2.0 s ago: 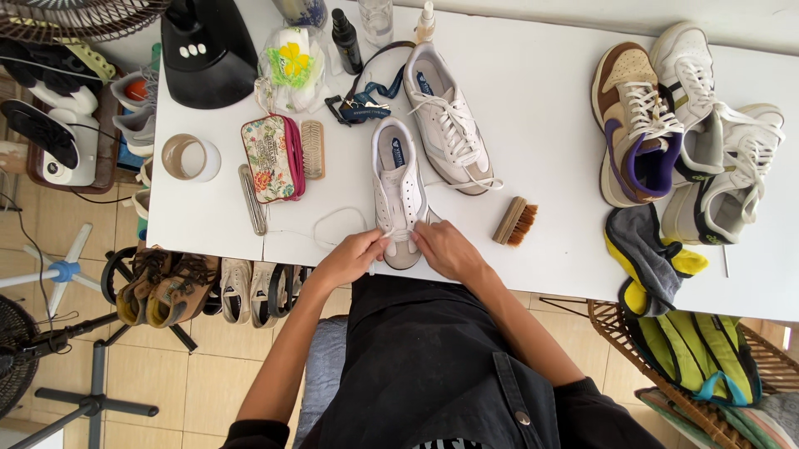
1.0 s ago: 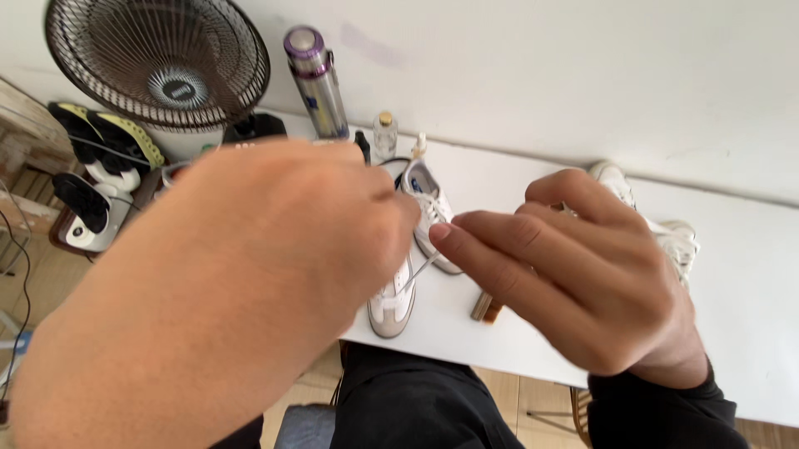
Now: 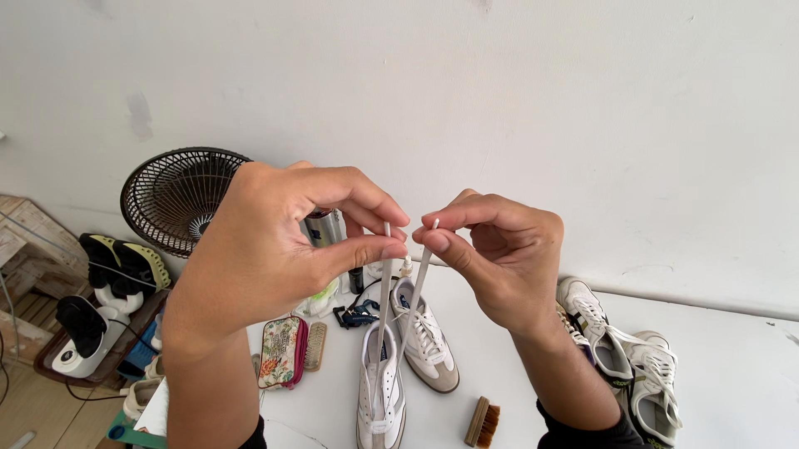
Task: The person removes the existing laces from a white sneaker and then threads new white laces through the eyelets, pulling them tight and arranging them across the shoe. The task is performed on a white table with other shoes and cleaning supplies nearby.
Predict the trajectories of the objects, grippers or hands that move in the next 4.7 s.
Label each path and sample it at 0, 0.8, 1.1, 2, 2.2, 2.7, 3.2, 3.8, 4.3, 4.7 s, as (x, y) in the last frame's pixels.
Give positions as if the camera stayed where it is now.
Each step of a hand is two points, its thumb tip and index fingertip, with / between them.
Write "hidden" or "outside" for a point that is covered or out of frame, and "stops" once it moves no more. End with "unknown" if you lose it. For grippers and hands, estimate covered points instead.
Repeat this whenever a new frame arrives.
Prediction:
white shoelace: (395, 312) (402, 313) (392, 420) (375, 424) (374, 421) (370, 419) (362, 418) (351, 424) (355, 425) (346, 437)
left hand: (414, 250)/(403, 229) (419, 267)/(416, 249) outside/(256, 440) (368, 420)/(360, 409) (368, 418)/(360, 404) (360, 414)/(356, 394) (354, 406)/(354, 401) (365, 420)/(338, 410) outside (345, 442)/(334, 444)
right hand: (427, 236)/(433, 225) (430, 232)/(430, 223) (478, 320)/(475, 310) (375, 414)/(378, 421) (372, 417)/(372, 416) (370, 413)/(366, 414) (368, 414)/(370, 412) (363, 429)/(369, 417) stops

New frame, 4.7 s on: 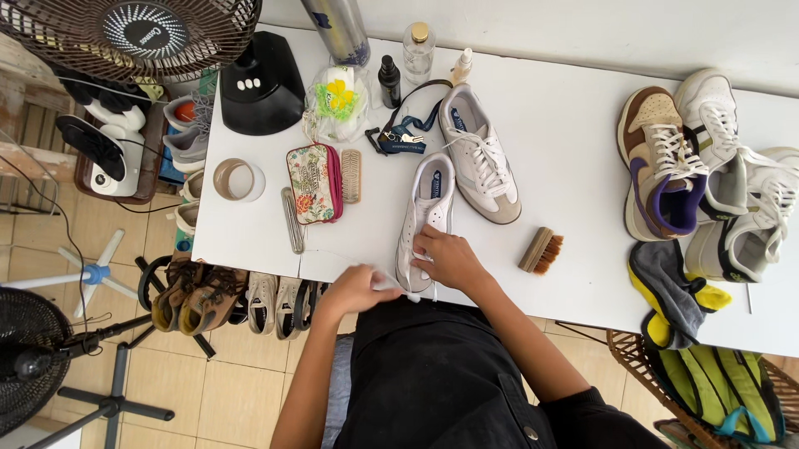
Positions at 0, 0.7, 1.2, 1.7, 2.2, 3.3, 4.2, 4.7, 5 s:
white shoelace: (402, 284) (396, 259) (398, 252) (404, 253) (409, 254) (402, 259) (391, 266) (402, 282) (397, 272)
left hand: (402, 292)/(390, 288) (376, 273)/(367, 280) (386, 270)/(375, 253) (392, 250)/(389, 246) (392, 250)/(390, 253) (391, 247)/(389, 252) (357, 240)/(363, 242) (403, 289)/(404, 283) (398, 311)/(411, 286)
right hand: (418, 266)/(422, 257) (417, 266)/(420, 257) (418, 253)/(412, 244) (406, 250)/(410, 246) (420, 256)/(417, 251) (415, 270)/(420, 270) (423, 294)/(418, 315) (410, 296)/(414, 308) (399, 303)/(402, 313)

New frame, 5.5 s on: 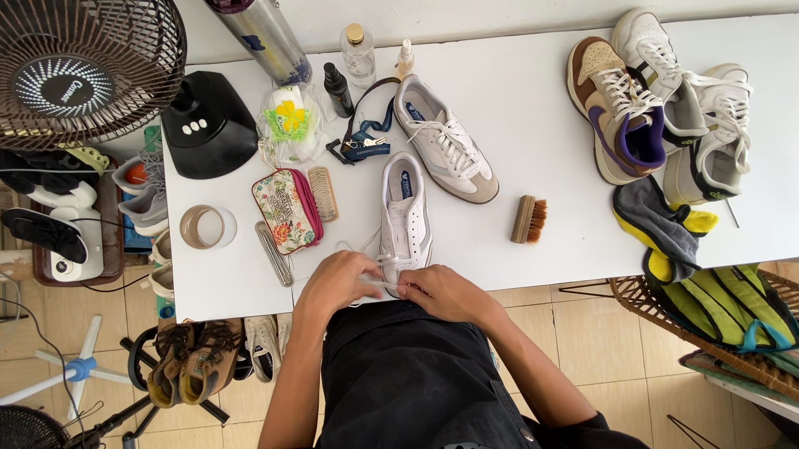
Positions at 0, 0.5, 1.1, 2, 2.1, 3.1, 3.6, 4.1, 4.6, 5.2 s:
white shoelace: (388, 274) (403, 263) (404, 253) (408, 258) (406, 258) (412, 258) (407, 259) (445, 248) (434, 252) (432, 248)
left hand: (380, 296)/(382, 283) (401, 268)/(398, 268) (406, 241)/(400, 248) (411, 251)/(408, 255) (411, 252)/(408, 254) (412, 255)/(413, 236) (410, 259)/(411, 236) (402, 263)/(407, 253) (399, 269)/(402, 259) (408, 252)/(410, 243)
right hand: (400, 289)/(411, 298) (411, 265)/(411, 273) (417, 228)/(416, 235) (421, 226)/(420, 236) (421, 227)/(420, 236) (421, 252)/(434, 246) (417, 256)/(426, 261) (545, 235)/(550, 241) (470, 255)/(469, 257) (419, 253)/(428, 253)

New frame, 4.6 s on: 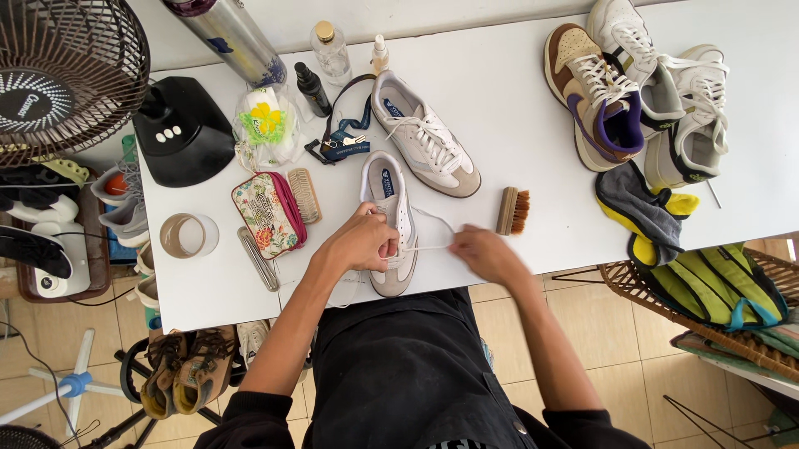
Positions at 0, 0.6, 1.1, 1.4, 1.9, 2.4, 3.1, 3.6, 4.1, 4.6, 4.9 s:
white shoelace: (418, 248) (415, 245) (417, 250) (414, 250) (400, 251) (390, 257) (405, 275) (426, 403) (395, 434) (419, 408) (403, 322)
left hand: (383, 267)/(386, 257) (390, 251)/(393, 241) (385, 258)/(388, 249) (381, 273)/(385, 247) (386, 272)/(393, 236) (379, 256)/(368, 264) (328, 359)/(360, 359) (314, 274)/(330, 248) unknown
right hand: (454, 250)/(453, 252) (402, 250)/(412, 249) (466, 249)/(472, 251) (407, 253)/(414, 239) (405, 254)/(417, 253) (403, 250)/(408, 253) (445, 291)/(426, 287) (503, 275)/(424, 222) (527, 190)/(503, 152) (561, 111)/(530, 81) (462, 183)/(450, 178)

